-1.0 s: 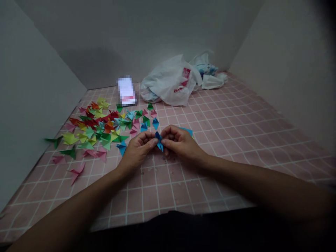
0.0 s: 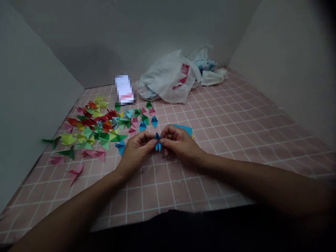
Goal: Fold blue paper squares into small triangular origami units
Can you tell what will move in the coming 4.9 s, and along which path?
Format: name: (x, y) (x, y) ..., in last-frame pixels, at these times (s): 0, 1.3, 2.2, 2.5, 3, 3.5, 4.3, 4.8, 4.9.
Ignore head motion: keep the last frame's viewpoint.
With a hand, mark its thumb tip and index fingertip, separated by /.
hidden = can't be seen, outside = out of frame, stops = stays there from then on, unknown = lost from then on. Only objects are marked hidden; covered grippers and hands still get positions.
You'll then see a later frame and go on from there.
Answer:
small folded blue origami paper: (158, 142) (158, 143) (158, 146) (158, 147) (158, 148) stops
left hand: (159, 141)/(157, 140) (159, 142)/(157, 144) (158, 145)/(157, 145) (157, 148)/(158, 147) (157, 146)/(158, 146) (159, 148)/(158, 149) (160, 150)/(160, 152) stops
right hand: (158, 140)/(162, 138) (157, 140)/(163, 142) (159, 142)/(163, 146) (159, 144)/(163, 147) (158, 143)/(162, 146) (159, 143)/(161, 147) (159, 143)/(160, 141) (158, 138)/(161, 140) (156, 139)/(161, 143)

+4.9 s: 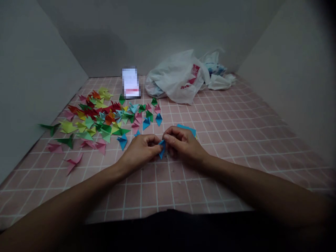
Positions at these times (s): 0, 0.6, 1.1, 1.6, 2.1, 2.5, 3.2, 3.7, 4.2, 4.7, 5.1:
left hand: (164, 147)/(163, 150) (162, 147)/(162, 151) (161, 147)/(161, 151) (162, 147)/(162, 151) (166, 144)/(162, 150) (163, 145)/(162, 151) (162, 144)/(163, 148) (164, 144)/(162, 150) (165, 151)/(165, 147) (166, 148)/(165, 142) (164, 144)/(163, 140)
right hand: (162, 136)/(165, 141) (164, 140)/(165, 142) (162, 140)/(166, 144) (166, 143)/(165, 141) (166, 142)/(168, 139) (164, 140)/(167, 140) (163, 140)/(165, 139) (161, 139)/(165, 143) (164, 137)/(168, 142) (164, 134)/(169, 139) (161, 138)/(167, 142)

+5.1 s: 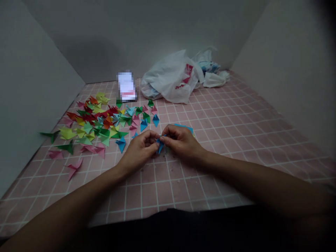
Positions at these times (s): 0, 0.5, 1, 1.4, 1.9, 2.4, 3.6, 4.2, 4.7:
small folded blue origami paper: (161, 144) (158, 138) (160, 136) (160, 136) (159, 134) (160, 135) (161, 138) (159, 133) (159, 132)
left hand: (161, 145)/(160, 141) (158, 140)/(155, 137) (159, 139)/(157, 138) (159, 138)/(156, 139) (157, 139)/(153, 141) (157, 138)/(153, 135) (157, 141)/(155, 138) (158, 137)/(153, 136) (158, 137)/(153, 134)
right hand: (158, 138)/(164, 142) (161, 139)/(160, 138) (161, 138)/(163, 139) (160, 138)/(163, 138) (160, 139)/(164, 130) (158, 137)/(163, 135) stops

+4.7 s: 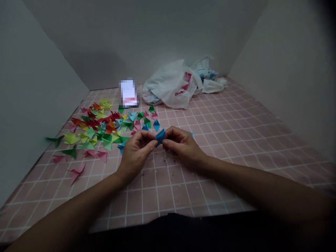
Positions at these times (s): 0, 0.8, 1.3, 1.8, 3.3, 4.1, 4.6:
small folded blue origami paper: (160, 137) (161, 136) (160, 141) (160, 144) (161, 144) (158, 144) (157, 145)
left hand: (159, 141)/(154, 139) (159, 141)/(156, 141) (159, 140)/(155, 144) (162, 142)/(158, 147) (162, 142)/(158, 148) (161, 143)/(159, 146) (158, 140)/(156, 136)
right hand: (161, 142)/(164, 141) (160, 142)/(163, 142) (159, 143)/(166, 146) stops

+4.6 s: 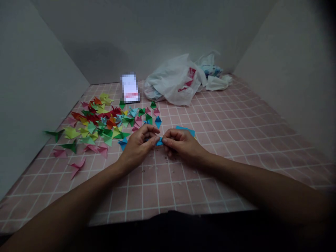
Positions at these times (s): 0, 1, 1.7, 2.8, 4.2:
left hand: (160, 137)/(158, 133) (165, 142)/(155, 146) stops

